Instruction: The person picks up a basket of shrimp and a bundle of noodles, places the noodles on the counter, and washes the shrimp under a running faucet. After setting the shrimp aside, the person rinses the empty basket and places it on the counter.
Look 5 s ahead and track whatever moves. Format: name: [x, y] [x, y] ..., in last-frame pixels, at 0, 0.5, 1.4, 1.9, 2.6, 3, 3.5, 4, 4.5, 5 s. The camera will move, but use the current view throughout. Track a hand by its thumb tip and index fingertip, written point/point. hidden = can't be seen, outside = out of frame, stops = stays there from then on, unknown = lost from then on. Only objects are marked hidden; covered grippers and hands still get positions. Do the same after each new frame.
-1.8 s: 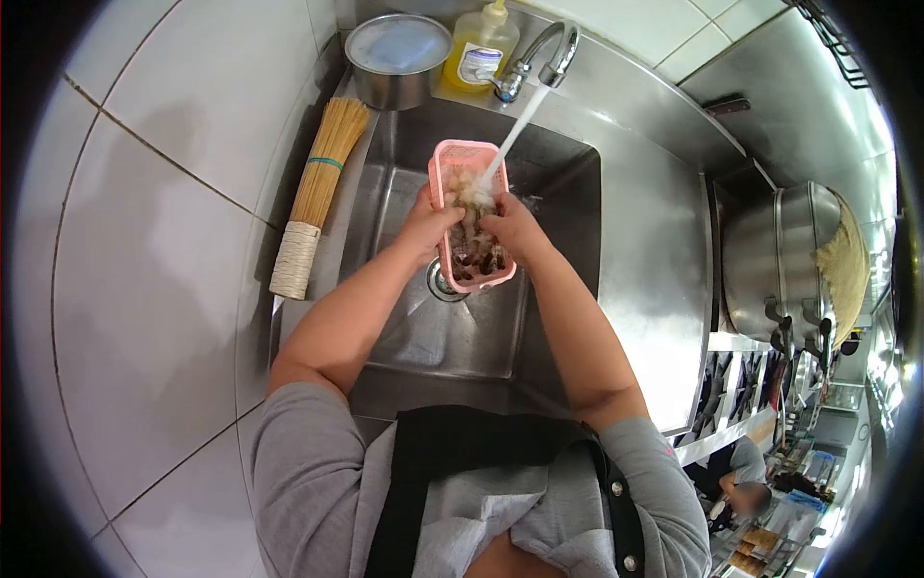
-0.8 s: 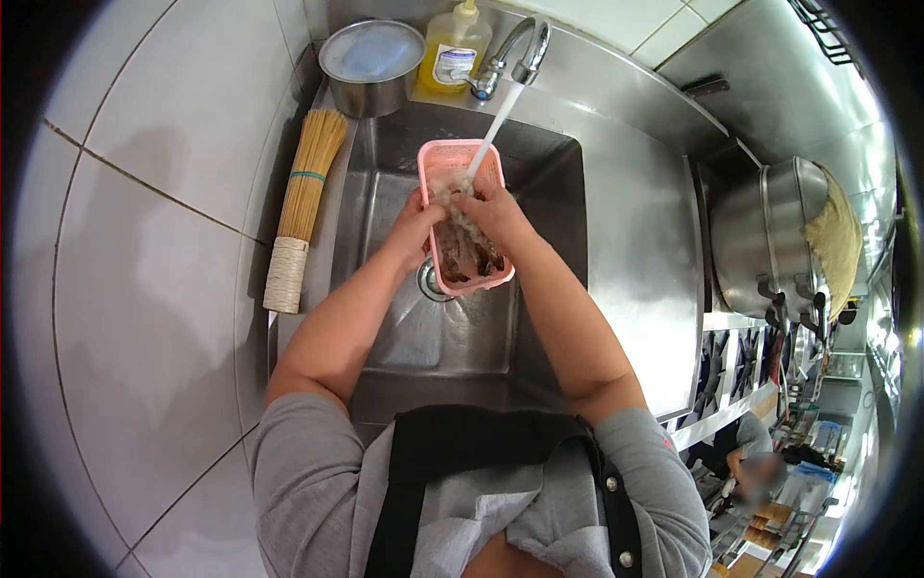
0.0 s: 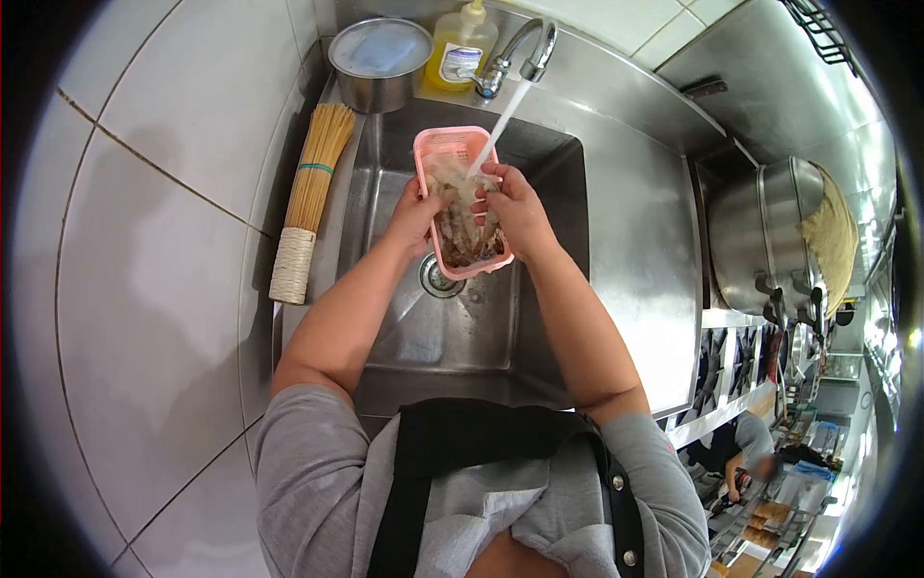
pink plastic basket: [462, 202] [467, 202] [467, 220] [466, 220] [464, 221] [459, 218] [460, 217] [455, 212] [468, 206] [472, 214]
bunch of raw shrimp: [463, 215] [460, 204] [465, 234] [462, 234] [461, 238] [457, 234] [457, 231] [452, 227] [463, 222] [466, 228]
left hand: [447, 197]/[439, 178] [441, 182]/[448, 178] [449, 220]/[449, 194] [447, 221]/[450, 195] [459, 219]/[455, 192] [453, 219]/[449, 192] [451, 222]/[449, 189] [447, 211]/[445, 179] [451, 207]/[442, 178] [457, 215]/[451, 182]
right hand: [482, 193]/[480, 175] [460, 212]/[449, 184] [468, 232]/[473, 212] [476, 247]/[474, 211] [476, 254]/[468, 209] [472, 244]/[467, 206] [469, 230]/[469, 203] [462, 221]/[465, 191] [469, 208]/[478, 184] [478, 204]/[482, 191]

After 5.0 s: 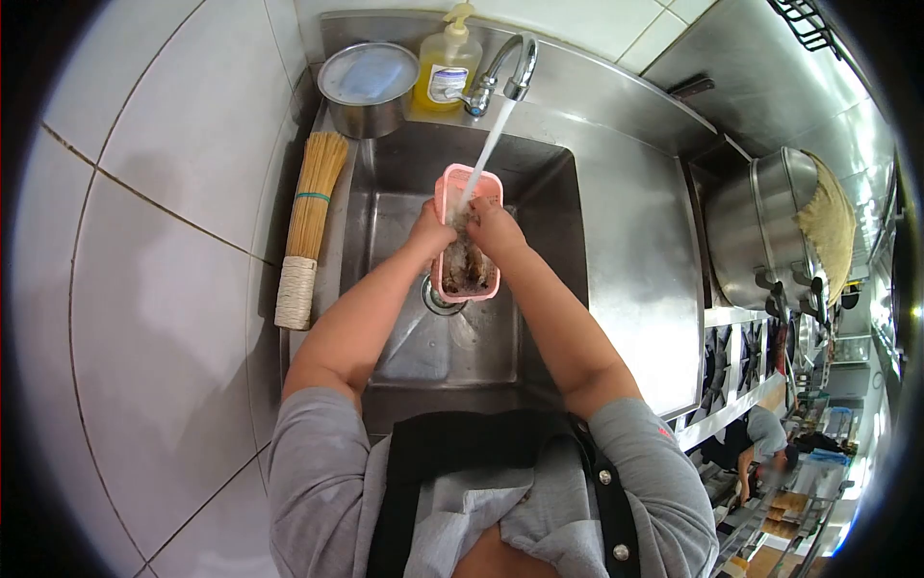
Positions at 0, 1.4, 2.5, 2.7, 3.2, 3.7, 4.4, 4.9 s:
pink plastic basket: [468, 233] [466, 214] [462, 212] [463, 212] [464, 212] [451, 207] stops
bunch of raw shrimp: [463, 247] [464, 226] [459, 225] [461, 227] [462, 225] [449, 213] stops
left hand: [453, 234]/[446, 202] [445, 210]/[440, 194] [447, 213]/[435, 194] unknown
right hand: [473, 223]/[477, 209] [483, 196]/[487, 184] [477, 216]/[491, 201] [477, 212]/[486, 201] [480, 211]/[481, 187] [457, 217]/[464, 197] [466, 204]/[485, 180] [469, 197]/[474, 170]

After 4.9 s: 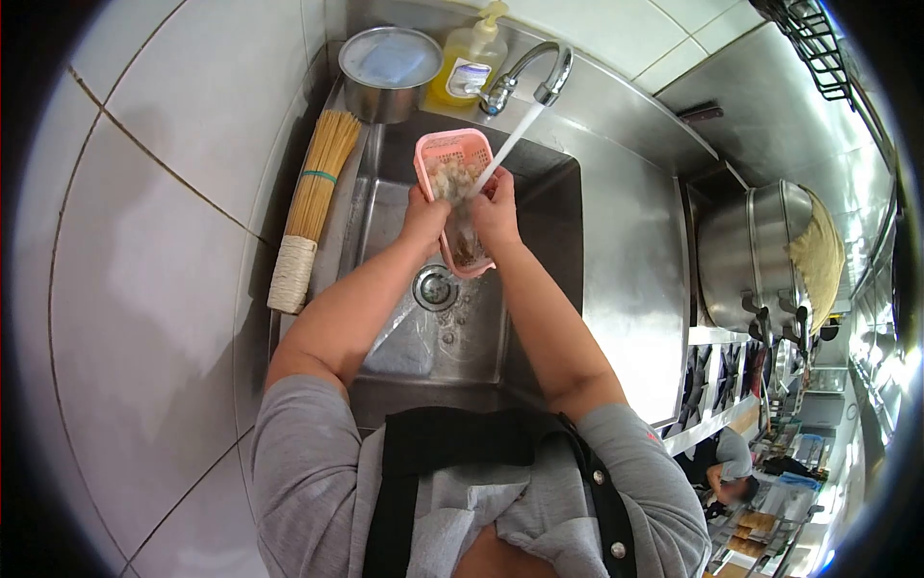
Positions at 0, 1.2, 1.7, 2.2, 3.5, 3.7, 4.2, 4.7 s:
pink plastic basket: [462, 201] [465, 207] [471, 207] [484, 228] [487, 228] [487, 226] [485, 225] [480, 215]
bunch of raw shrimp: [459, 212] [466, 220] [472, 220] [480, 242] [481, 246] [483, 242] [482, 242] [478, 236]
left hand: [448, 205]/[441, 183] [450, 205]/[444, 186] [452, 205]/[453, 185] [464, 226]/[484, 206] [472, 200]/[480, 207] [478, 206]/[477, 204] [469, 214]/[466, 202] [476, 203]/[461, 188]
right hand: [477, 194]/[485, 168] [474, 212]/[487, 191] [502, 187]/[498, 178] [556, 240]/[542, 200] [503, 215]/[495, 196] [514, 214]/[511, 199] [488, 214]/[499, 195] [483, 227]/[490, 207]

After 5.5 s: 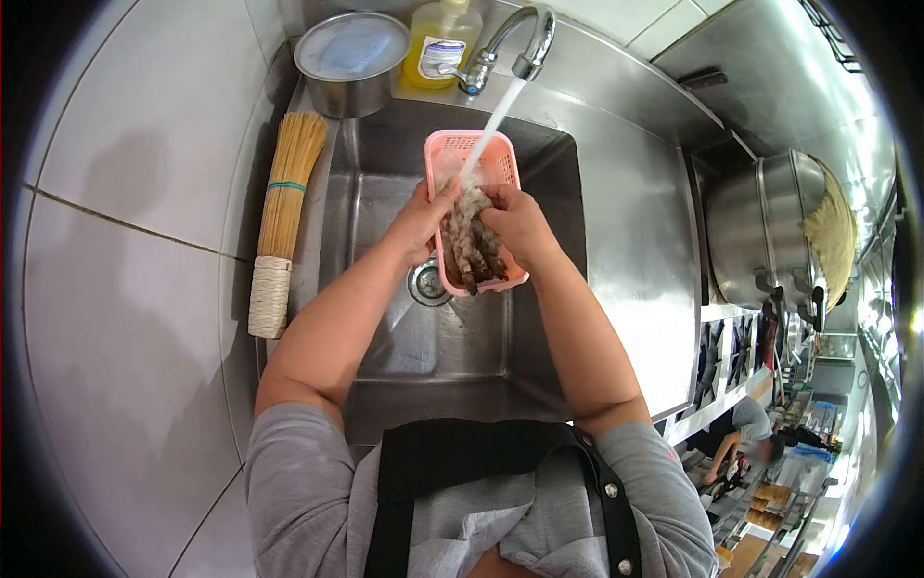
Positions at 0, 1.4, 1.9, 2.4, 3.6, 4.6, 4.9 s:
pink plastic basket: [475, 212] [454, 218] [453, 213] [455, 238] [484, 269] [394, 324] [394, 324]
bunch of raw shrimp: [471, 236] [469, 239] [463, 232] [480, 258] [530, 345] [508, 340] [516, 335]
left hand: [458, 183]/[453, 180] [471, 203]/[457, 165] [439, 194]/[448, 174] [442, 217]/[457, 215] [512, 303]/[459, 255] [528, 348]/[514, 301] [537, 328]/[516, 287]
right hand: [482, 216]/[478, 196] [476, 205]/[451, 203] [483, 203]/[456, 196] [494, 235]/[466, 222] [553, 322]/[512, 307] [523, 312]/[508, 295] [560, 285]/[543, 253]

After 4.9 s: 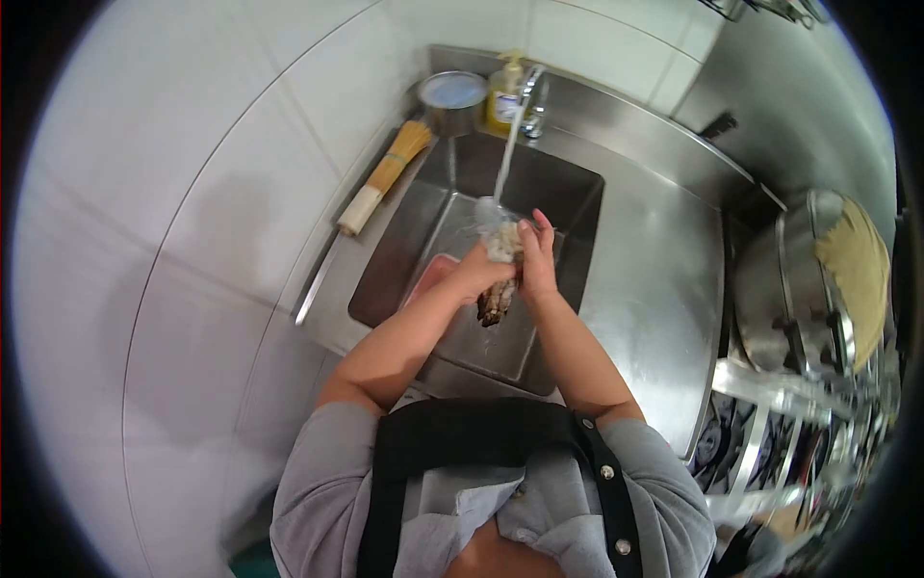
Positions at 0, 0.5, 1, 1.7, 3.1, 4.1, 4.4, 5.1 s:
pink plastic basket: [432, 285] [432, 285] [432, 285] [432, 285] [432, 285] [439, 294] [446, 297] [486, 226]
bunch of raw shrimp: [500, 270] [499, 289] [471, 302] [389, 288] hidden hidden hidden hidden
left hand: [516, 270]/[512, 244] [510, 289]/[488, 259] [485, 296]/[452, 272] [420, 301]/[377, 293] [308, 552]/[305, 552] [446, 275]/[446, 268] [443, 275]/[443, 266] [508, 168]/[516, 163]
right hand: [527, 225]/[530, 216] [495, 249]/[487, 246] [456, 264]/[447, 262] [432, 271]/[422, 276] [464, 276]/[454, 282] [526, 143]/[514, 148] [452, 136]/[447, 147] [437, 90]/[445, 79]

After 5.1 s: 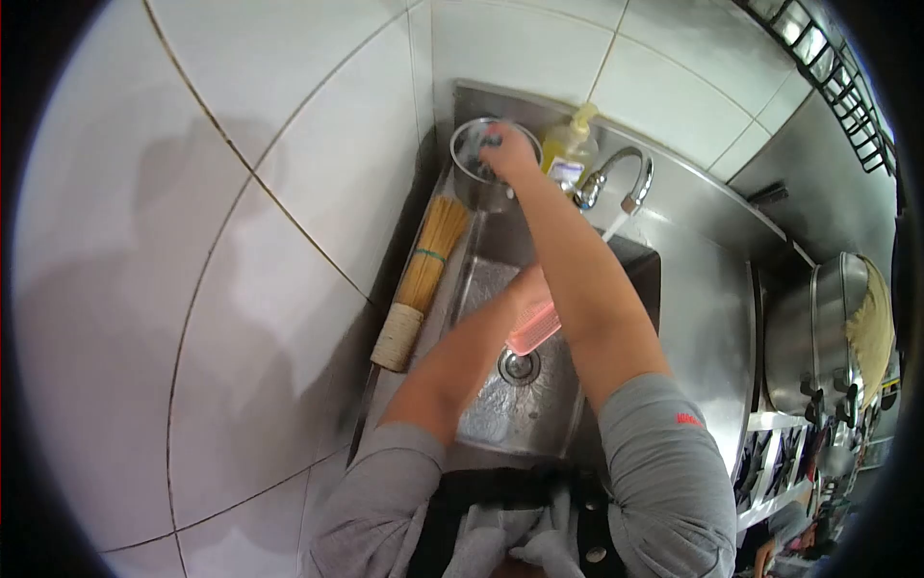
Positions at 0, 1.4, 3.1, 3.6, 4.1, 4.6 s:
pink plastic basket: [537, 321] [553, 325] [544, 307] [546, 277] [550, 322] [566, 308]
blue sponge: [491, 142] hidden hidden [550, 304] [565, 277] [551, 324]
left hand: [570, 259]/[573, 247] [579, 289]/[579, 269] [563, 277]/[558, 269] [550, 252]/[540, 239] [547, 294]/[565, 260] [562, 284]/[560, 266]
right hand: [479, 153]/[486, 135] [573, 305]/[573, 298] [591, 290]/[589, 282] [545, 313]/[549, 300] [555, 302]/[555, 282] [552, 318]/[553, 303]

